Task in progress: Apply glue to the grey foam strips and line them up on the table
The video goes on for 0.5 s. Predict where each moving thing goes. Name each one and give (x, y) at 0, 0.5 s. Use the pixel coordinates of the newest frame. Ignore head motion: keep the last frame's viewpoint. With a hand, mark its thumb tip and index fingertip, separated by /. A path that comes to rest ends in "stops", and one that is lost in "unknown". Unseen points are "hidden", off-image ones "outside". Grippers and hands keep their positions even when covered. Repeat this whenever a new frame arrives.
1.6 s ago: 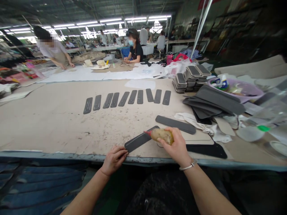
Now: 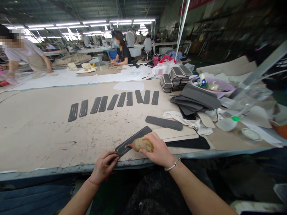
glue bottle with red nozzle: (142, 145) (158, 129)
right hand: (143, 150)/(143, 140) (161, 132)/(164, 124)

